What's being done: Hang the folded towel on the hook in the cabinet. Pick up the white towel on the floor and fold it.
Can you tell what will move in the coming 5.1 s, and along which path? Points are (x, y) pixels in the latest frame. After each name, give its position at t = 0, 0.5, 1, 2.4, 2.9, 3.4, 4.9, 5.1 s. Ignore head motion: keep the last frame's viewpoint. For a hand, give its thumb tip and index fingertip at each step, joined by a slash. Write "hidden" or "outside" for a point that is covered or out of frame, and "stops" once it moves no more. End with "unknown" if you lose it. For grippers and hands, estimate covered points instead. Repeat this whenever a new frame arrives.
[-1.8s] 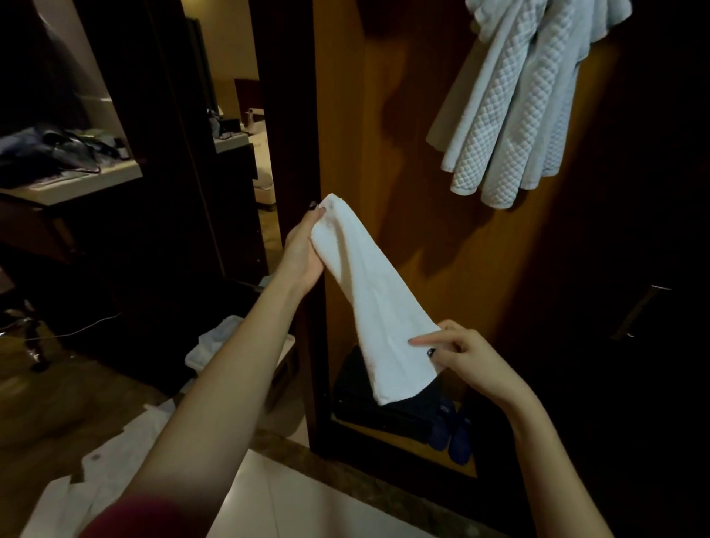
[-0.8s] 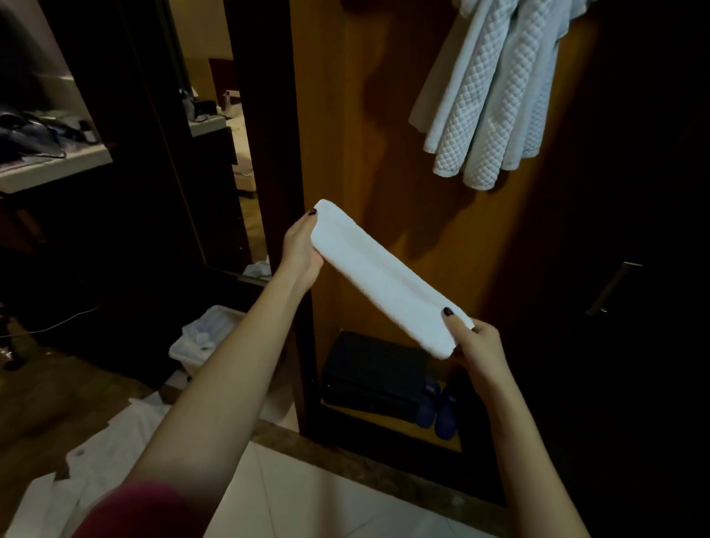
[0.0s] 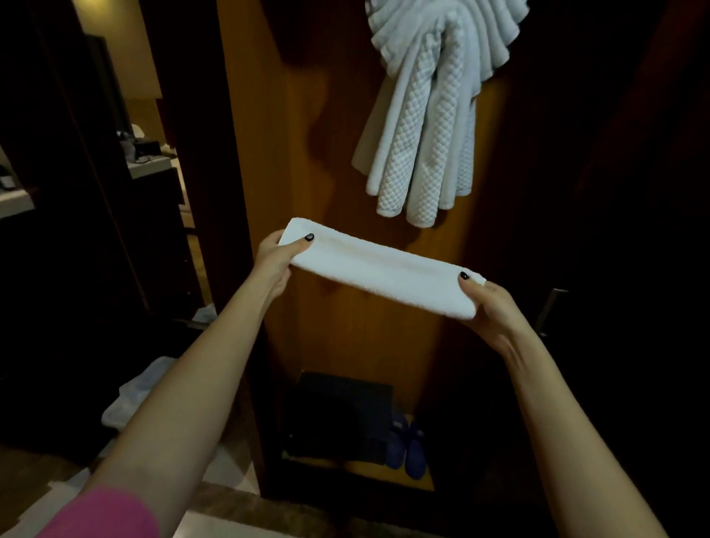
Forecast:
white hand towel: (380, 271) (426, 71) outside outside outside outside hidden hidden
left hand: (311, 240)/(301, 231) (349, 63)/(333, 47) outside outside outside (311, 187)/(314, 157) (65, 408)/(65, 401) (102, 396)/(105, 386)
right hand: (455, 279)/(448, 278) (513, 79)/(512, 92) outside outside (474, 3)/outside (352, 200)/(367, 176) (97, 396)/(114, 386) (120, 391)/(135, 382)

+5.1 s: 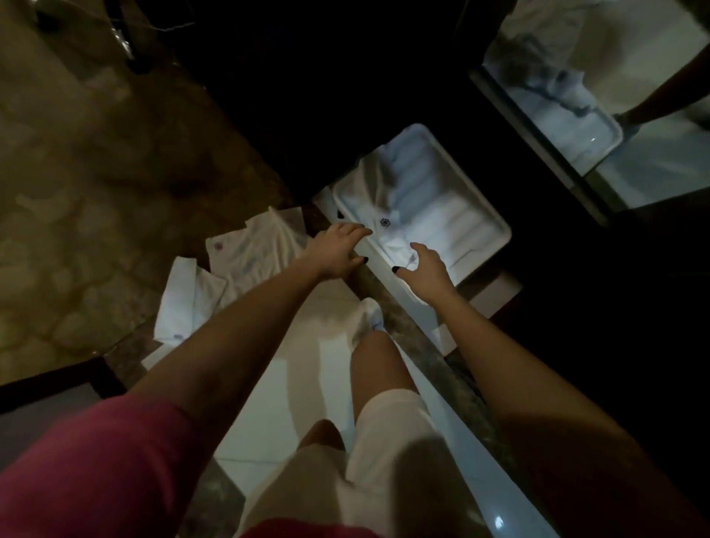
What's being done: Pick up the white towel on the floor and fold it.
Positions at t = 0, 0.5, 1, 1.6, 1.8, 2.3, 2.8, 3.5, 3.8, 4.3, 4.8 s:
white towel with label tag: (372, 202) (380, 198) (384, 216) outside outside outside hidden hidden hidden hidden hidden
left hand: (365, 256)/(368, 226) (385, 244)/(376, 228) (380, 240)/(379, 242) (390, 520)/outside outside outside unknown
right hand: (392, 270)/(411, 248) (399, 247)/(408, 241) (411, 258)/(412, 266) outside outside outside unknown

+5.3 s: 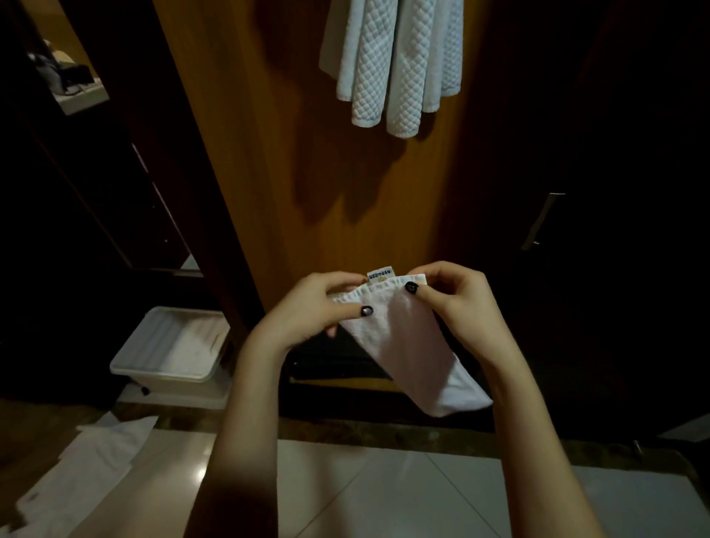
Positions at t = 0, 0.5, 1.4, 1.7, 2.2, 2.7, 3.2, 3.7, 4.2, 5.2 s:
white towel with label tag: (410, 344) (399, 359) (394, 353) (416, 335) (420, 311) (416, 233) (408, 194) (415, 194) (402, 192) outside
left hand: (368, 308)/(369, 279) (392, 305)/(393, 306) (394, 296)/(383, 287) (395, 289)/(394, 282) (418, 276)/(424, 221) (408, 188)/(413, 169) (382, 123)/(373, 100) (377, 121)/(365, 101) (370, 106)/(361, 80) outside
right hand: (409, 283)/(404, 281) (425, 309)/(429, 307) (404, 287)/(401, 281) (403, 281)/(400, 277) (424, 231)/(428, 229) (435, 241)/(433, 257) (439, 257)/(450, 278) (455, 262)/(457, 261) (439, 264)/(436, 282) (555, 17)/outside

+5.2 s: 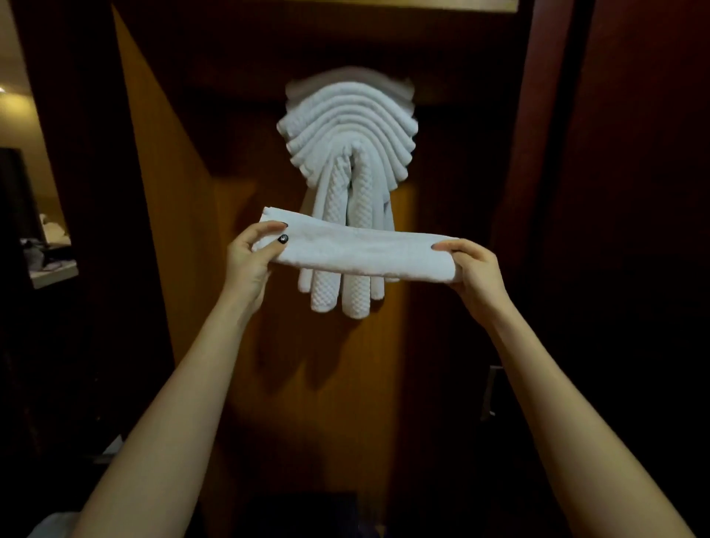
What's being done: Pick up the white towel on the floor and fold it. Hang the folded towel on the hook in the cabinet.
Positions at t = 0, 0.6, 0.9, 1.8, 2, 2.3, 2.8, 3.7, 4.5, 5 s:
white towel with label tag: (361, 251) (341, 90) (339, 64) (346, 77) (347, 86) (347, 89) (340, 78) hidden hidden hidden
left hand: (286, 241)/(285, 226) (280, 86)/(280, 73) (280, 61)/(279, 46) (327, 94)/(328, 82) (330, 94)/(334, 79) (326, 104)/(327, 80) (283, 180)/(283, 149) outside outside outside
right hand: (450, 261)/(433, 253) (410, 96)/(405, 86) (405, 69)/(400, 57) (376, 82)/(373, 76) (370, 91)/(368, 82) (370, 94)/(377, 81) (342, 196)/(358, 167) outside outside outside

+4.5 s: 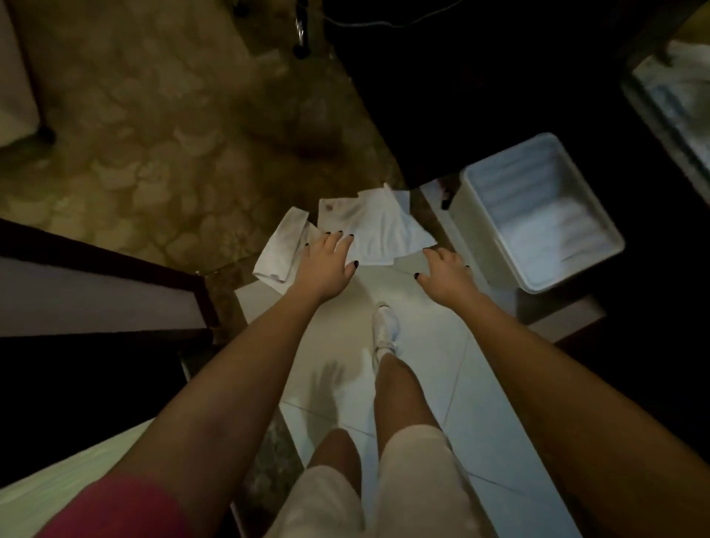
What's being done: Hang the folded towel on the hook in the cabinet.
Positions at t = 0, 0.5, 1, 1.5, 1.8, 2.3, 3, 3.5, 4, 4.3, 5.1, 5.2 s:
white towel with flower emblem: (390, 225) (390, 225) (383, 225) (392, 252) (421, 319) outside hidden hidden hidden hidden hidden hidden
left hand: (354, 259)/(348, 232) (369, 259)/(368, 248) (372, 257)/(368, 252) (380, 239)/(373, 239) (408, 245)/(401, 248) outside unknown
right hand: (417, 272)/(427, 247) (398, 259)/(400, 249) (397, 254)/(400, 253) (411, 241)/(413, 242) (452, 264)/(453, 272) outside unknown

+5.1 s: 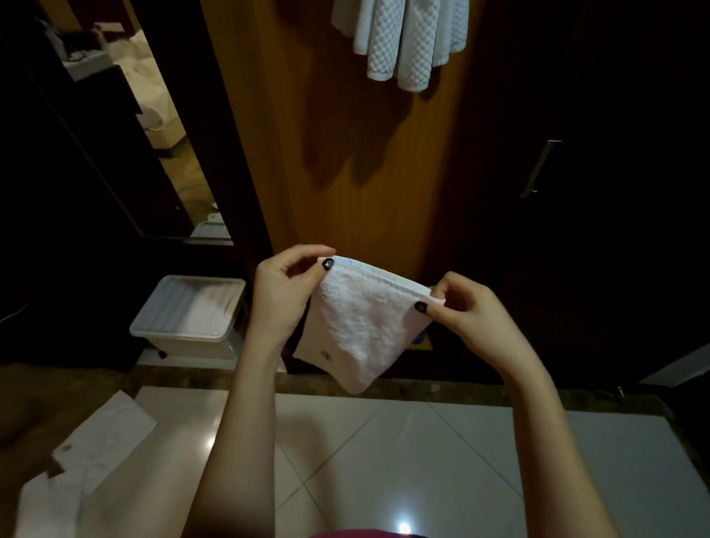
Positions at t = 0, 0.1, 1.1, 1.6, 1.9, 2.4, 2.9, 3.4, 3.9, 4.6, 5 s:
white towel with flower emblem: (362, 319) (371, 319) (409, 332) (407, 326) (411, 319) (404, 309) (398, 301) (388, 295) (394, 315) (392, 300) (404, 241)
left hand: (328, 258)/(334, 245) (327, 255)/(332, 238) (395, 253)/(393, 238) (412, 257)/(406, 242) (423, 253)/(415, 240) unknown
right hand: (418, 300)/(434, 307) (421, 285)/(438, 293) (434, 276)/(433, 272) (414, 275)/(430, 272) (425, 273)/(437, 262) unknown

